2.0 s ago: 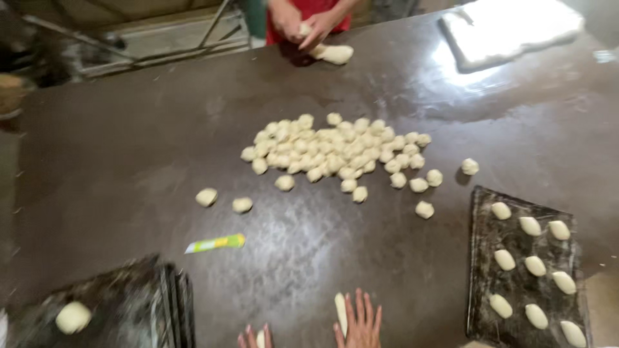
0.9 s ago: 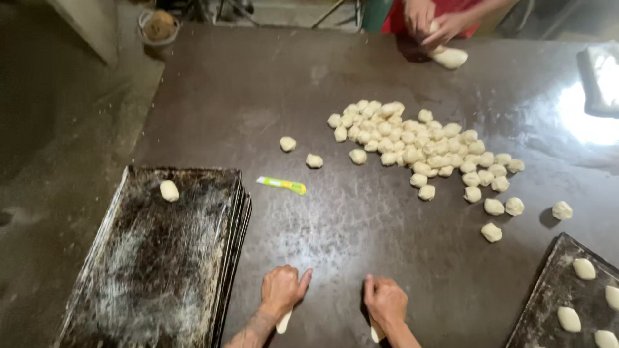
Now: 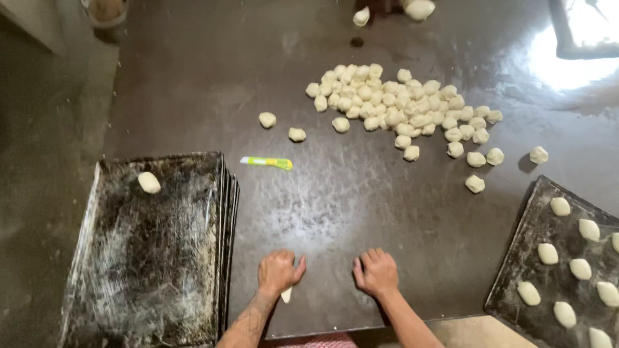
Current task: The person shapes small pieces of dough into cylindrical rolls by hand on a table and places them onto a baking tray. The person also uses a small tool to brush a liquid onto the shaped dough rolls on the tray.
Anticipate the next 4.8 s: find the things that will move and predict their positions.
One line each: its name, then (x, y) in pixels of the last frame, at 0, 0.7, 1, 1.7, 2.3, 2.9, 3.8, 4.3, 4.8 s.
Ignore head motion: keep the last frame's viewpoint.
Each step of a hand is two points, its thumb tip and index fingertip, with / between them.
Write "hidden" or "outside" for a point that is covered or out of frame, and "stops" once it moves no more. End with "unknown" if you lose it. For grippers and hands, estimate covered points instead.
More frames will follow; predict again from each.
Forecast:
pale dough piece: (286, 290) hidden hidden hidden (153, 200) (135, 177) stops
pale dough piece: hidden hidden hidden hidden (375, 295) (200, 167) (209, 169) stops
shaped dough roll: (149, 183) (149, 183) (149, 183) (149, 183) (149, 183) (159, 173) (173, 175) stops
pale dough piece: (340, 125) (340, 125) (340, 125) (340, 125) (340, 125) (340, 125) (340, 125) (355, 135) (333, 240)
left hand: (305, 267)/(289, 273) (315, 274)/(301, 271) (315, 274)/(305, 271) (320, 272)/(307, 268) (157, 204)/(152, 197) (188, 186)/(166, 157) (360, 171)/(354, 144) (358, 140)/(350, 126) (334, 242)/(328, 230)
right hand: (356, 261)/(364, 264) (368, 270)/(373, 271) (365, 269)/(372, 270) (361, 261)/(368, 260) (364, 293)/(377, 273) (204, 176)/(195, 156) (419, 212)/(435, 197) (412, 216)/(429, 199) (404, 233)/(409, 219)

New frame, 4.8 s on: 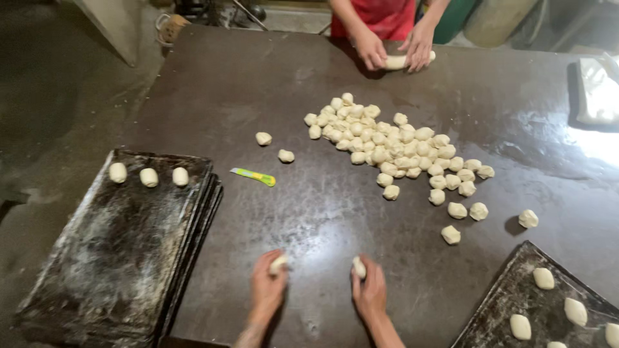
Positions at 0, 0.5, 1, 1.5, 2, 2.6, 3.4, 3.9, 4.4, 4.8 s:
pale dough piece: (279, 264) (247, 280) (248, 272) hidden hidden hidden (229, 301) (246, 252) (242, 271) (237, 301)
pale dough piece: (359, 268) (336, 301) (326, 283) hidden hidden hidden (335, 319) (331, 271) (340, 285) (328, 316)
left hand: (282, 266)/(279, 253) (249, 285)/(248, 275) (269, 235)/(262, 241) (273, 255)/(265, 263) (271, 260)/(260, 267) (269, 272)/(256, 280) (259, 320)/(254, 286) (284, 239)/(275, 211) (281, 266)/(275, 237) (266, 314)/(258, 278)
right hand: (356, 271)/(362, 257) (335, 308)/(340, 294) (321, 244)/(328, 252) (325, 254)/(334, 265) (317, 273)/(324, 284) (313, 278)/(319, 284) (311, 296)/(321, 279) (306, 246)/(321, 222) (307, 264)/(321, 235) (304, 309)/(323, 282)

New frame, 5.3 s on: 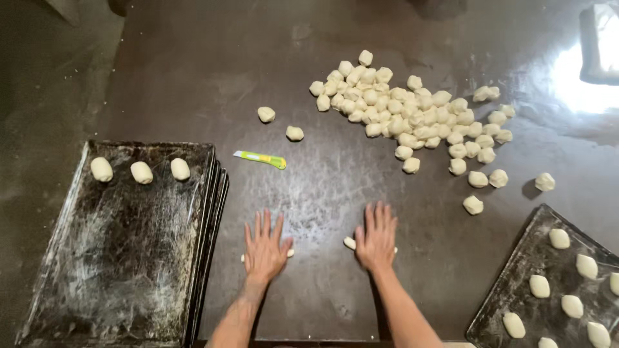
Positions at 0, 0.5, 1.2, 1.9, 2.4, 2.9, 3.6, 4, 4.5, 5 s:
pale dough piece: (268, 255) (259, 282) (267, 275) (273, 270) (267, 279) (270, 277) (274, 275) (273, 275) (267, 274) (265, 292)
pale dough piece: (369, 246) (356, 292) hidden hidden (352, 283) (354, 278) (355, 271) (356, 282) (349, 289) (354, 306)
left hand: (289, 239)/(279, 215) (266, 291)/(257, 280) (299, 260)/(285, 236) (292, 274)/(279, 251) (274, 276)/(260, 255) (283, 262)/(269, 242) (286, 275)/(276, 251) (285, 276)/(276, 253) (281, 291)/(276, 260) (283, 250)/(273, 258)
right hand: (360, 230)/(374, 208) (351, 303)/(359, 289) (330, 253)/(342, 232) (337, 257)/(355, 234) (346, 270)/(366, 247) (348, 261)/(363, 240) (343, 268)/(358, 245) (344, 274)/(365, 250) (346, 290)/(357, 263) (335, 261)/(341, 263)

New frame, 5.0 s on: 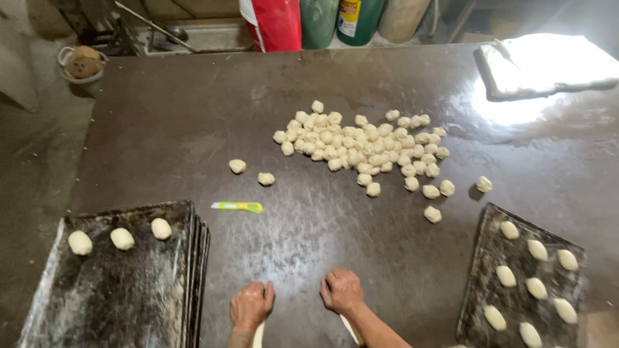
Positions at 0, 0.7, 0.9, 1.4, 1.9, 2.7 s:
pale dough piece: (348, 326) (354, 335) (354, 337) hidden hidden hidden
left hand: (270, 284)/(262, 294) (278, 297)/(262, 305) (275, 303)/(261, 311) (274, 321)/(262, 324) (271, 325)/(259, 330) (277, 327)/(266, 327)
right hand: (322, 285)/(329, 286) (330, 290)/(337, 290) (331, 302)/(338, 302) (331, 313)/(338, 313) (332, 322)/(338, 320) (338, 317)/(345, 314)

